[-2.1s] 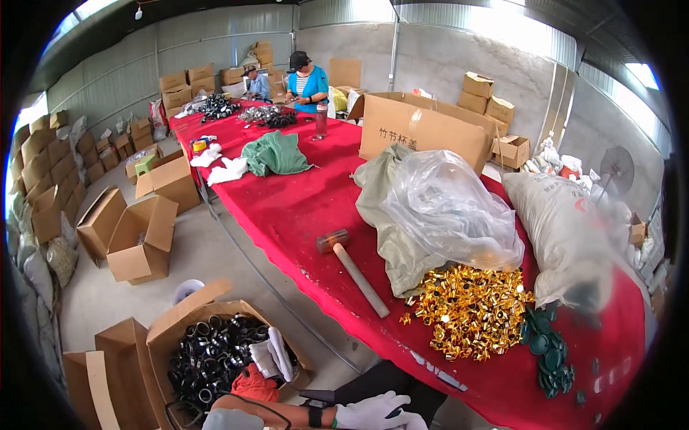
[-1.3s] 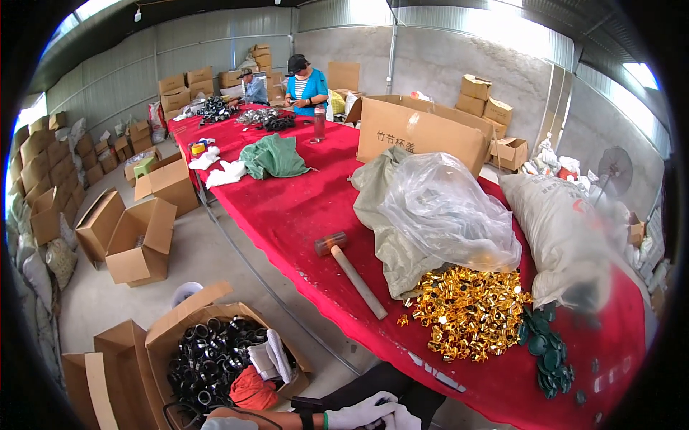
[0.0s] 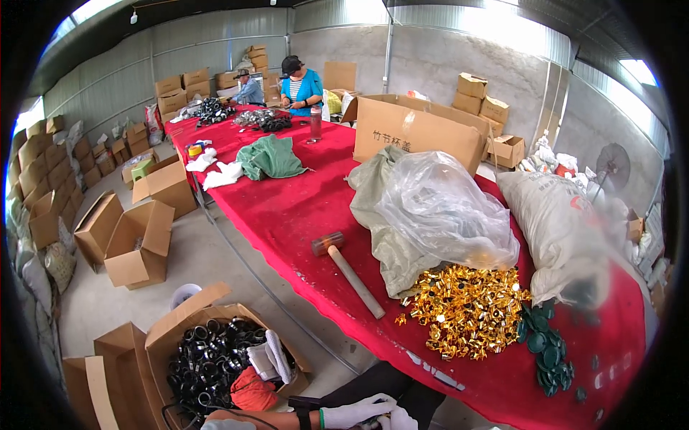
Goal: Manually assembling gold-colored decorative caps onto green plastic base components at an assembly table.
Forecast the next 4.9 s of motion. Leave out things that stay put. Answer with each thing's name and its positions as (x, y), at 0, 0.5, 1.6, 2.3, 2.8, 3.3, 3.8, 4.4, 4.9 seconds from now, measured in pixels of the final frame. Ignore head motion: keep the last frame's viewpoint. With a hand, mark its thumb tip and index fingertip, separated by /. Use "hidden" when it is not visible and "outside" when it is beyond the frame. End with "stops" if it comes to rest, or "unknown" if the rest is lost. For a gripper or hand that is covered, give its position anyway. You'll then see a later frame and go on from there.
stack of green plastic lids: (371, 424) (376, 424) (383, 408) (373, 415) (385, 409) (373, 423) (376, 409) (384, 412) (391, 414)
left hand: (393, 404)/(396, 407) (397, 406)/(403, 407) (399, 409)/(401, 407) (393, 399)/(398, 408) (395, 414)/(398, 397) (393, 406)/(395, 413) (394, 390)/(395, 407) (407, 397)/(410, 406) (402, 422)/(406, 403)
right hand: (381, 418)/(387, 413) (391, 416)/(391, 412) (394, 412)/(395, 406) (382, 415)/(389, 407) (388, 412)/(378, 416) (385, 410)/(384, 409) (388, 410)/(398, 401) (395, 399)/(397, 394) (405, 400)/(385, 398)

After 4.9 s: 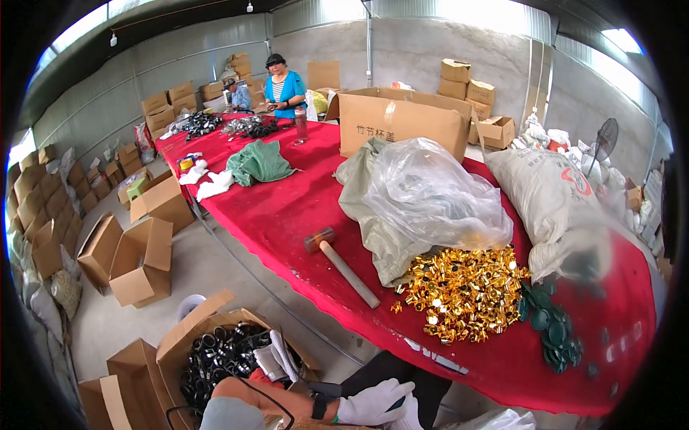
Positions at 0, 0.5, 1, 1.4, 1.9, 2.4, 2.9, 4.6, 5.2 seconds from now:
stack of green plastic lids: (396, 403) (381, 401) (361, 378) (364, 375) (367, 392) (382, 404) (387, 390) (390, 393) (391, 394)
gold decorative cap: hidden (389, 394) (374, 372) (377, 370) (379, 388) hidden hidden (399, 405) (401, 406)
left hand: (408, 410)/(410, 391) (393, 381)/(401, 387) (354, 352)/(378, 360) (358, 351)/(380, 356) (378, 367)/(395, 375) (389, 408)/(392, 390) (398, 396)/(398, 378) (391, 406)/(411, 370) (399, 407)/(407, 375)
right hand: (410, 388)/(390, 387) (392, 389)/(394, 385) (404, 375)/(398, 351) (396, 387)/(408, 362) (378, 397)/(385, 378) (386, 398)/(387, 409) (390, 400)/(383, 399) (442, 376)/(418, 346) (457, 374)/(413, 352)

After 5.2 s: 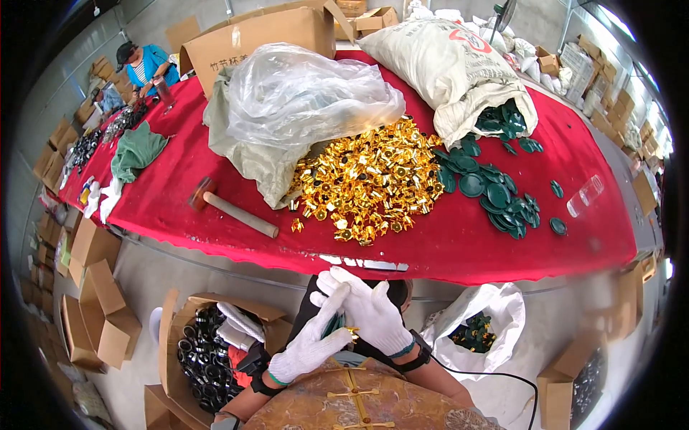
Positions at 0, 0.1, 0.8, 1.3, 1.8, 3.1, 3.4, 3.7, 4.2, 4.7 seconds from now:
stack of green plastic lids: (335, 324) (335, 326) (340, 324) (341, 335) (348, 338) (310, 315) (314, 313) (301, 324) (318, 330) (301, 306)
gold decorative cap: (352, 332) (352, 334) (354, 329) (354, 326) (361, 329) (320, 309) (315, 313) (311, 316) (325, 319) (314, 294)
left hand: (348, 336)/(342, 295) (349, 337)/(344, 294) (356, 333)/(348, 294) (351, 308)/(355, 327) (359, 315)/(370, 310) (308, 299)/(319, 292) (325, 315)/(322, 297) (297, 303)/(312, 309) (317, 299)/(330, 316) (293, 282)/(312, 272)
right hand: (391, 279)/(333, 270) (391, 280)/(333, 271) (375, 282)/(333, 274) (372, 292)/(344, 290) (375, 290)/(344, 295) (316, 315)/(315, 306) (326, 312)/(328, 326) (314, 321)/(311, 302) (329, 325)/(325, 312) (313, 305)/(309, 280)

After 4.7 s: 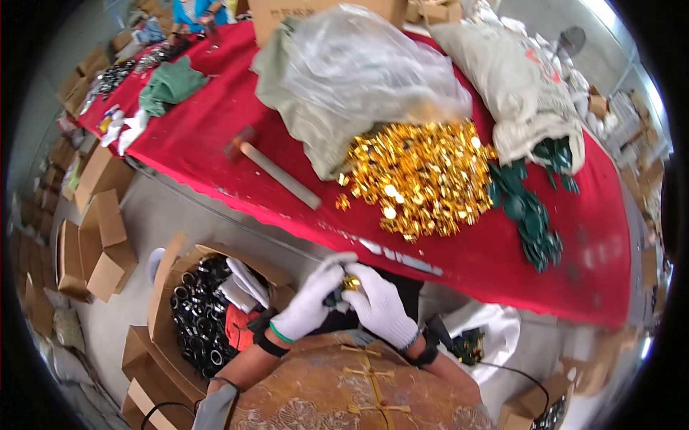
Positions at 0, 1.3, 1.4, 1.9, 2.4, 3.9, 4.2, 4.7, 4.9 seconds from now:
stack of green plastic lids: (336, 292) (342, 288) (339, 282) (351, 316) (354, 278) (354, 273) (347, 300) (356, 294) (346, 295)
left hand: (337, 268)/(354, 259) (354, 300)/(354, 264) (355, 293)/(353, 262) (360, 285)/(369, 303) (356, 278)/(360, 256) (365, 285)/(369, 255) (348, 267)/(366, 279) (367, 299)/(369, 278) (347, 264)/(361, 266)
right hand: (347, 293)/(350, 267) (355, 277)/(358, 278) (351, 276)/(355, 276) (361, 304)/(370, 307) (354, 278)/(368, 285) (362, 265)/(357, 276) (356, 279)/(360, 282) (361, 275)/(349, 298) (376, 273)/(365, 286)

